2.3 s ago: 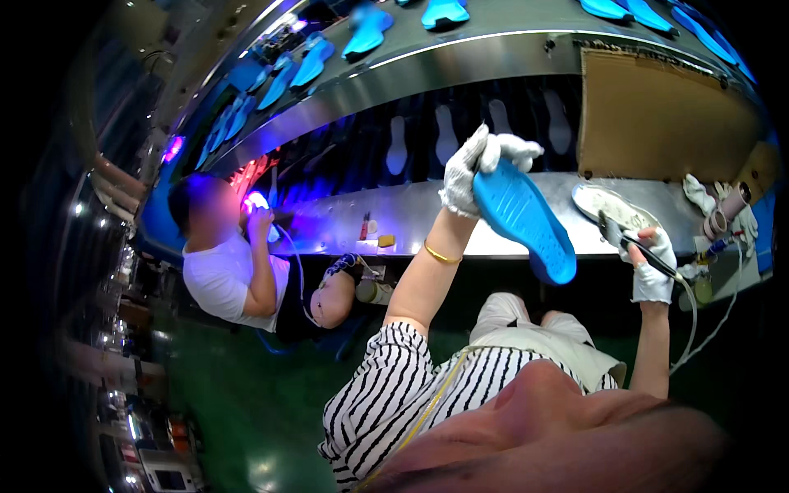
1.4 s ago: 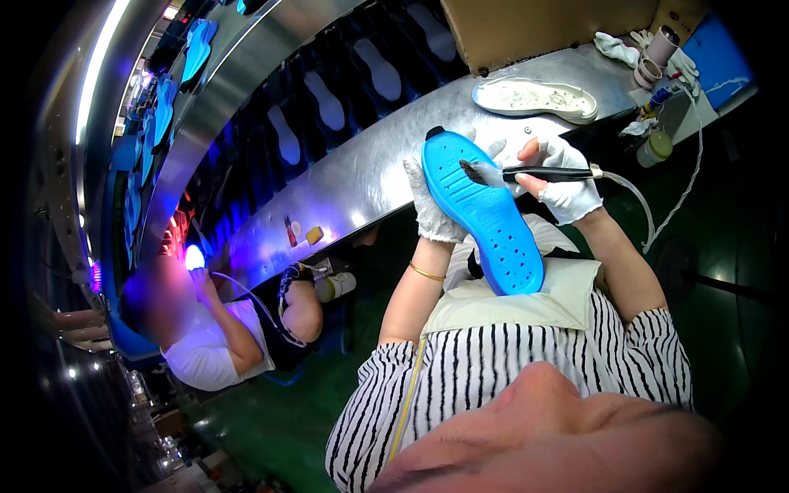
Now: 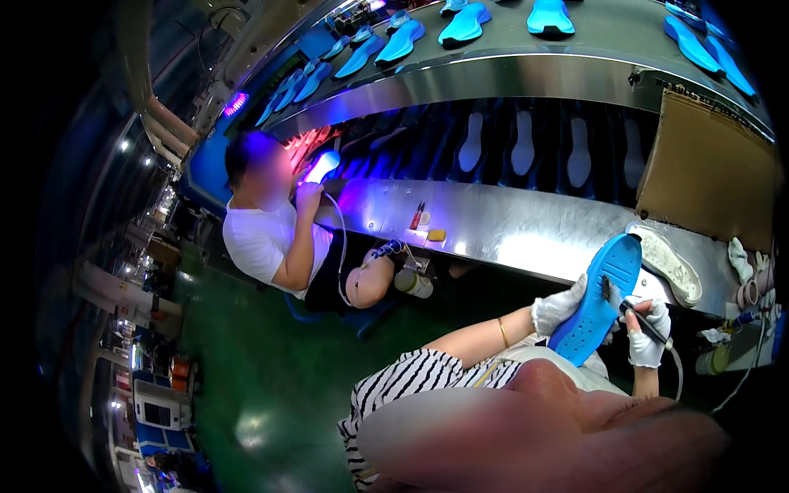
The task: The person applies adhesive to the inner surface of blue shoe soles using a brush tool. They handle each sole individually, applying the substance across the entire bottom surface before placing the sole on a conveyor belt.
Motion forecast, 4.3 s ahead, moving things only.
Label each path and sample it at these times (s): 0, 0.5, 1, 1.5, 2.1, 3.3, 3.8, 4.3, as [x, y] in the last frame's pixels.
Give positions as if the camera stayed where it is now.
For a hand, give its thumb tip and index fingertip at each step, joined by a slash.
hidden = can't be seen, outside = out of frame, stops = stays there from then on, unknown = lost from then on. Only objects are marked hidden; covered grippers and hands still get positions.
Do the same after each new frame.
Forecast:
blue shoe sole: [598, 299] [590, 238] [581, 205] [625, 216] [628, 237] [605, 307] [600, 283] [605, 266]
black adhesive brush with hose: [639, 318] [616, 313] [629, 297] [629, 301] [637, 290] [647, 293] [629, 315] [647, 301]
left hand: [580, 269]/[619, 291] [558, 221]/[614, 234] [536, 206]/[611, 192] [592, 218]/[639, 216] [640, 206]/[640, 223] [599, 254]/[626, 267] [586, 233]/[617, 243] [570, 226]/[614, 237]
right hand: [626, 314]/[635, 311] [603, 312]/[610, 306] [620, 300]/[622, 296] [615, 310]/[618, 304] [625, 302]/[626, 297] [636, 286]/[648, 284] [614, 314]/[623, 305] [634, 298]/[641, 292]

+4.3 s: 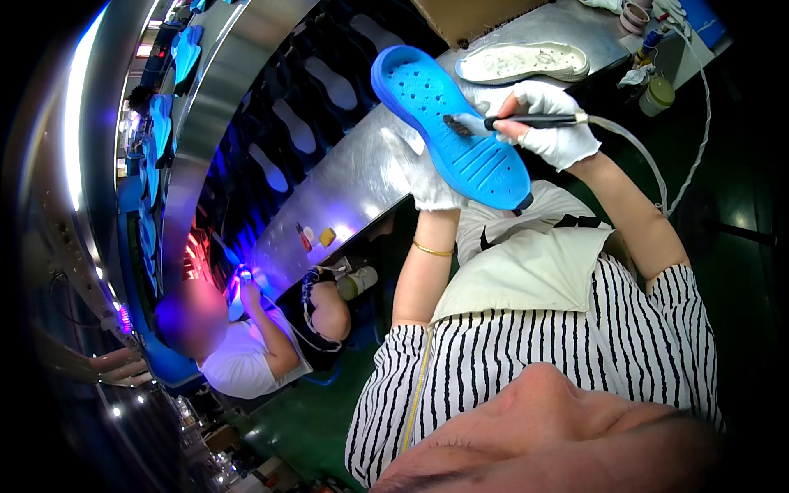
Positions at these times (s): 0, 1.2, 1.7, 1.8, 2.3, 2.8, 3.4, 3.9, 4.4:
blue shoe sole: [450, 129] [397, 88] [422, 87] [433, 87] [477, 115] [446, 98] [429, 113] [449, 122] [434, 132]
black adhesive brush with hose: [518, 122] [509, 163] [502, 176] [500, 180] [508, 151] [502, 180] [488, 179] [499, 103] [507, 138]
left hand: [382, 136]/[432, 98] [352, 141]/[396, 83] [354, 118]/[409, 79] [366, 107]/[420, 84] [424, 96]/[460, 105] [389, 108]/[440, 95] [390, 138]/[429, 109] [398, 143]/[449, 112] [382, 152]/[437, 119]
right hand: [501, 132]/[502, 120] [497, 182]/[495, 173] [493, 184]/[496, 179] [494, 188]/[490, 185] [501, 176]/[495, 172] [493, 194]/[493, 189] [464, 192]/[469, 184] [473, 114]/[479, 108] [497, 156]/[497, 146]

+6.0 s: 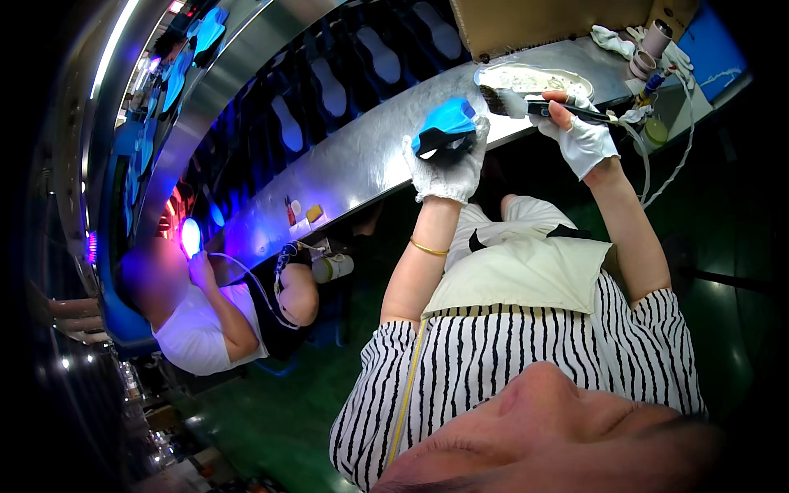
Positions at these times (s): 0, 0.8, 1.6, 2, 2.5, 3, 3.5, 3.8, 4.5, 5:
blue shoe sole: [445, 131] [497, 172] [555, 28] hidden hidden hidden hidden hidden hidden hidden
blue shoe sole: hidden hidden outside outside outside outside [506, 59] [529, 65] [499, 70] [451, 26]
black adhesive brush with hose: [542, 108] [528, 89] [616, 47] [671, 39] [610, 63] [608, 27] [581, 4] outside [578, 55] [551, 47]
left hand: [421, 128]/[450, 114] [472, 144]/[493, 136] [487, 55]/[538, 60] outside outside outside outside outside/[518, 2] [427, 2]/[501, 13] [388, 6]/outside
right hand: [552, 106]/[543, 96] [548, 85]/[521, 75] [645, 74]/[619, 39] [696, 58]/[683, 40] [602, 71]/[606, 56] [598, 25]/[602, 19] [560, 1]/outside outside [558, 62]/[563, 51] [533, 50]/[538, 40]

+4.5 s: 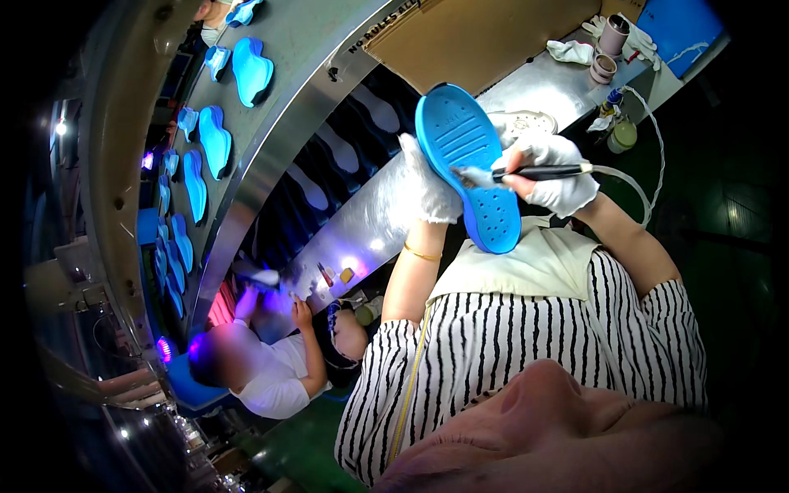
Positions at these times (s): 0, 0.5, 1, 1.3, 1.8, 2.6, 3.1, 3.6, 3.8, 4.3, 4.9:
blue shoe sole: [469, 166] [422, 132] [370, 131] [401, 108] [445, 115] [380, 105] [466, 149] [447, 141] [434, 139] [444, 117] [406, 97]
black adhesive brush with hose: [524, 173] [502, 174] [489, 162] [494, 164] [496, 166] [509, 130] [508, 98] [486, 173] [480, 173] [508, 132] [498, 164]
left hand: [398, 138]/[461, 116] [370, 150]/[432, 97] [329, 175]/[382, 89] [346, 155]/[425, 83] [416, 83]/[448, 93] [321, 114]/[380, 75] [424, 136]/[466, 118] [395, 132]/[435, 106] [378, 135]/[424, 100] [385, 142]/[437, 97] [363, 133]/[409, 82]
right hand: [508, 185]/[511, 174] [488, 179]/[490, 173] [480, 174]/[482, 161] [490, 182]/[487, 175] [496, 189]/[490, 184] [503, 146]/[504, 139] [488, 103]/[496, 90] [474, 174]/[472, 164] [477, 181]/[474, 171] [494, 144]/[494, 135] [480, 178]/[482, 172]

